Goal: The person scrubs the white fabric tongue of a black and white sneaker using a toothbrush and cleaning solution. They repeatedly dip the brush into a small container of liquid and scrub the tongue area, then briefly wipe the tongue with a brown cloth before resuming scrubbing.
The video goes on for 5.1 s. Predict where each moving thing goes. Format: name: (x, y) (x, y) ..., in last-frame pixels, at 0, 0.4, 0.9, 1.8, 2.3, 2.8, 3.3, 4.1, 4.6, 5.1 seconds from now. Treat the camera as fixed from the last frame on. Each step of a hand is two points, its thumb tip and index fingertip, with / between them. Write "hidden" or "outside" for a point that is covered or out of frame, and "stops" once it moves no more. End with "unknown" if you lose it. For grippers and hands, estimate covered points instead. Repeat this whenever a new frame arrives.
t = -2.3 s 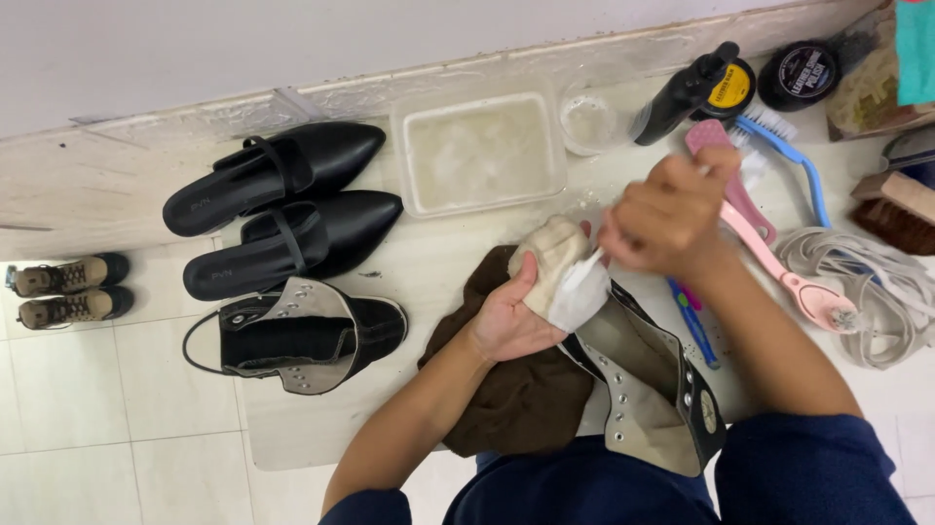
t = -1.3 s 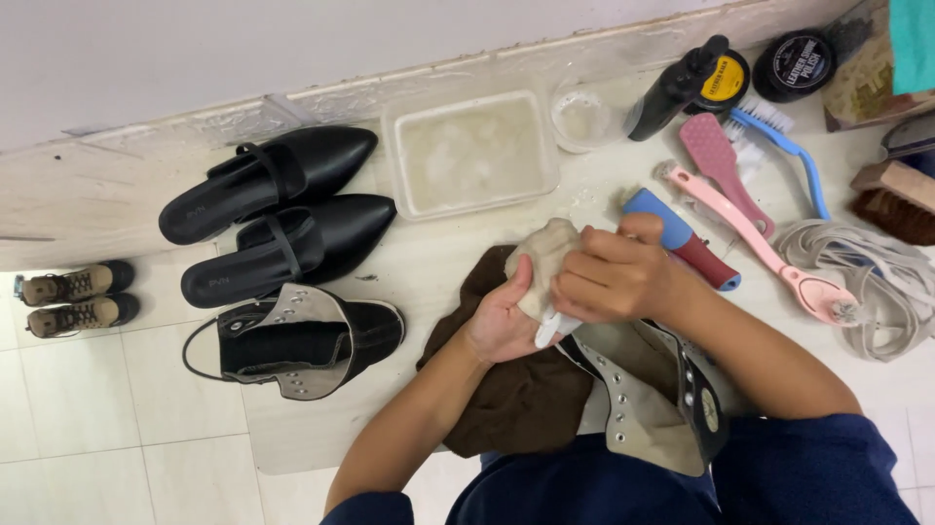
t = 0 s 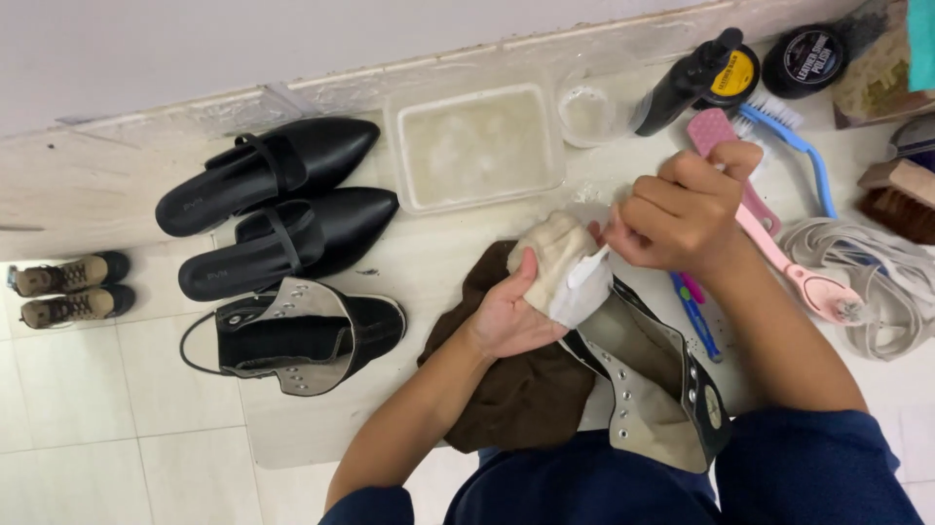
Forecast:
white toothbrush: (599, 255) (607, 177) (554, 141) (568, 280) (592, 248) (558, 311) (558, 312) (593, 280) (613, 262) (605, 278)
left hand: (528, 236)/(598, 241) (527, 241)/(599, 224) (523, 244)/(597, 225) (529, 244)/(600, 251) (528, 241)/(599, 248) (524, 228)/(601, 239) (520, 231)/(596, 233) (531, 250)/(585, 216) (518, 234)/(565, 203) (520, 236)/(562, 202)
right hand: (623, 196)/(649, 226) (659, 117)/(688, 169) (576, 101)/(606, 116) (586, 226)/(611, 248) (603, 193)/(637, 214) (569, 282)/(573, 274) (563, 266)/(580, 269) (695, 89)/(667, 96) (639, 215)/(659, 231) (615, 232)/(643, 247)

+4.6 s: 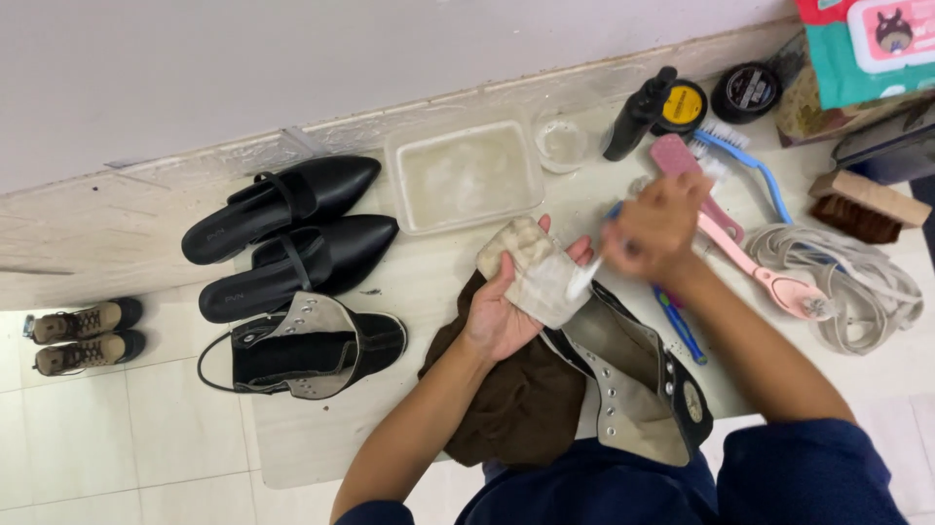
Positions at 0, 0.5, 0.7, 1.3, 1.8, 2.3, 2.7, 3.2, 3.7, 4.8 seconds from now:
white toothbrush: (592, 268) (582, 281) (571, 297) (569, 293) (655, 197) (669, 193) stops
black high-top sneaker with white tongue: (618, 360) (619, 359) (618, 358) (619, 362) (643, 390) (650, 414) (650, 414) (619, 363) (628, 374) (626, 360)
brown cloth: (510, 392) (510, 392) (510, 392) (510, 392) (510, 392) (510, 392) (500, 384) (526, 412) (491, 392) (507, 404)
left hand: (505, 247)/(546, 219) (507, 249)/(543, 218) (507, 251)/(541, 225) (509, 252)/(544, 225) (552, 281)/(557, 290) (531, 436)/(445, 388) (443, 445)/(432, 417) (476, 404)/(453, 381) (550, 323)/(508, 300) (564, 345)/(556, 349)
right hand: (612, 226)/(632, 241) (589, 239)/(617, 254) (577, 258)/(599, 267) (585, 253)/(607, 259) (677, 212)/(694, 203) (699, 211)/(700, 202) (619, 249)/(601, 228) (587, 232)/(538, 226) (603, 236)/(540, 245) (610, 221)/(555, 235)

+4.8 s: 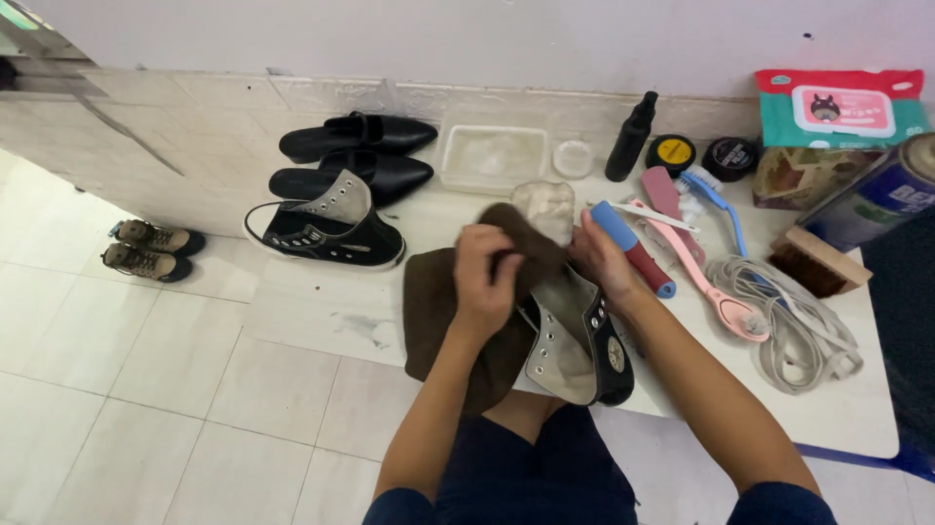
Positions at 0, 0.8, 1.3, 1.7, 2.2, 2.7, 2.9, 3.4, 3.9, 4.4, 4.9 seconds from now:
brown cloth: (460, 314) (468, 294) (489, 263) (479, 269) (489, 298) (483, 296) (483, 309) (466, 295) (461, 293) (482, 300) (466, 304)
left hand: (519, 248)/(511, 247) (538, 185)/(529, 188) (431, 161)/(436, 161) (437, 167)/(439, 165) (517, 220)/(510, 219) (505, 179)/(505, 200) (558, 236)/(537, 230) (584, 224)/(569, 239) (581, 235)/(563, 235) (502, 203)/(493, 204) unknown
right hand: (595, 212)/(551, 223) (594, 223)/(542, 227) (574, 235)/(558, 235) (599, 211)/(569, 205) (617, 205)/(587, 201) (617, 204)/(587, 199) (613, 204)/(584, 201) (604, 223)/(584, 227) (616, 204)/(584, 206) (622, 206)/(592, 209) (616, 212)/(595, 208)

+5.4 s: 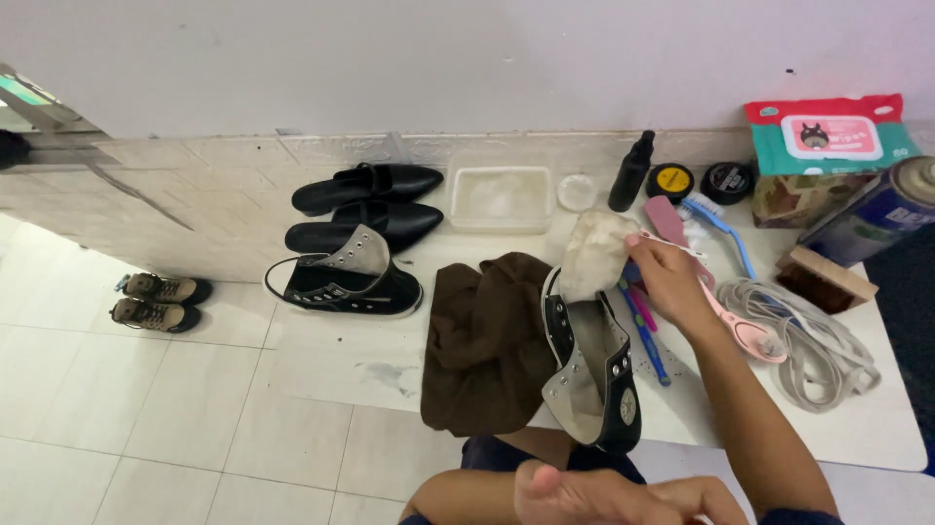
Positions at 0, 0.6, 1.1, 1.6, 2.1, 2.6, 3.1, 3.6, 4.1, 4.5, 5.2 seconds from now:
white toothbrush: (665, 242) (631, 236) (617, 177) (622, 162) (620, 247) (624, 245) (623, 254) (642, 244) (635, 249) (643, 251) (651, 238)
left hand: outside (569, 252)/(562, 256) (574, 271)/(574, 254) (573, 251)/(582, 235) (559, 226)/(594, 234) (555, 222)/(597, 231) (552, 221)/(595, 227) (554, 222)/(595, 229) (556, 224)/(598, 230) (556, 227)/(595, 231) (552, 228)/(605, 232)
right hand: (629, 244)/(617, 252) (649, 244)/(648, 239) (633, 175)/(626, 176) (648, 161)/(639, 157) (624, 211)/(652, 237) (634, 208)/(655, 236) (628, 217)/(652, 239) (657, 212)/(675, 239) (652, 215)/(668, 243) (661, 216)/(679, 246) (672, 219)/(673, 241)

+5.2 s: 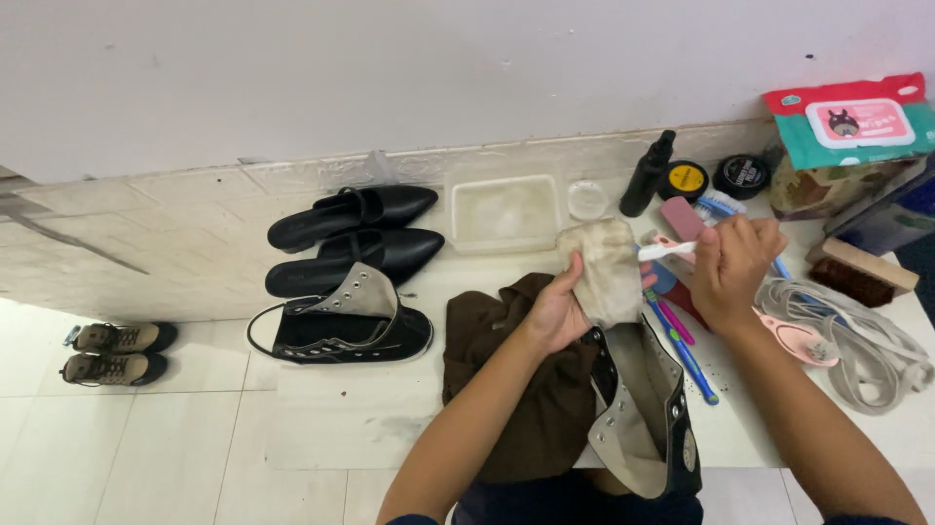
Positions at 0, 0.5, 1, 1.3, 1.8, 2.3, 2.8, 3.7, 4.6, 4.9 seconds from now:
white toothbrush: (678, 248) (660, 190) (547, 188) (581, 181) (636, 236) (613, 270) (613, 267) (600, 297) (622, 257) (612, 268)
black high-top sneaker with white tongue: (636, 379) (638, 386) (632, 369) (632, 364) (629, 369) (631, 366) (630, 359) stops
left hand: (578, 251)/(632, 248) (614, 268)/(644, 261) (605, 277)/(636, 269) (588, 263)/(631, 264) (572, 248)/(629, 256) (568, 253)/(620, 263) (573, 256)/(620, 266) (572, 266)/(619, 273) stops
right hand: (712, 230)/(710, 252) (689, 192)/(683, 191) (558, 171)/(561, 184) (597, 160)/(600, 175) (640, 216)/(663, 218) (612, 243)/(653, 247) (609, 242)/(650, 247) (598, 275)/(624, 277) (613, 234)/(649, 236) (608, 242)/(641, 251)

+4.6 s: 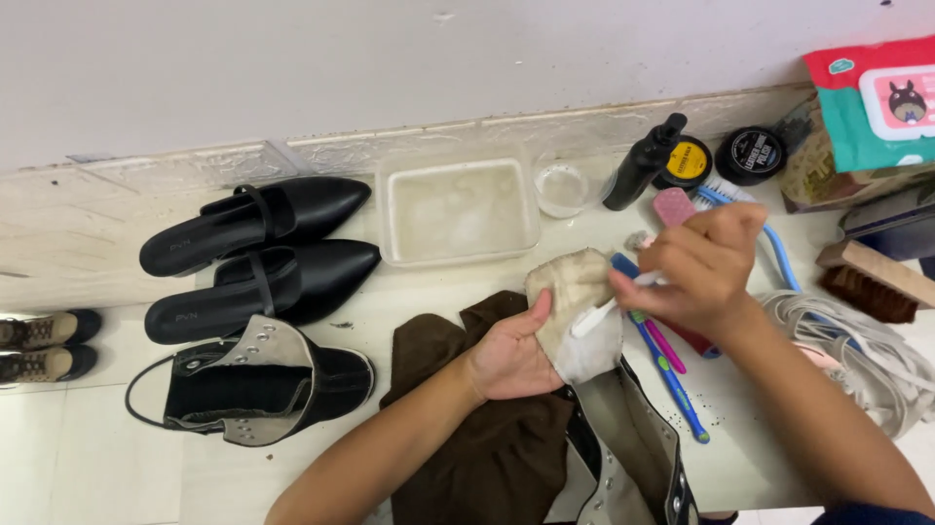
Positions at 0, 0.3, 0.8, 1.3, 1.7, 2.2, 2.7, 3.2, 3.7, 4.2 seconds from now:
white toothbrush: (614, 300) (600, 317) (603, 307) (611, 306) (563, 365) (569, 365) (592, 351) (607, 333) (623, 305) (615, 311)
left hand: (550, 291)/(612, 299) (553, 293)/(614, 307) (556, 297)/(622, 321) (563, 305)/(629, 336) (554, 325)/(604, 351) (553, 323)/(610, 354) (560, 307)/(629, 340) stops
right hand: (602, 271)/(648, 271) (596, 283)/(639, 293) (598, 271)/(633, 282) (599, 266)/(639, 277) (558, 320)/(595, 328) (563, 317)/(605, 332) (593, 312)/(624, 324) (597, 303)/(633, 304) (608, 275)/(647, 275) (600, 276)/(640, 277)

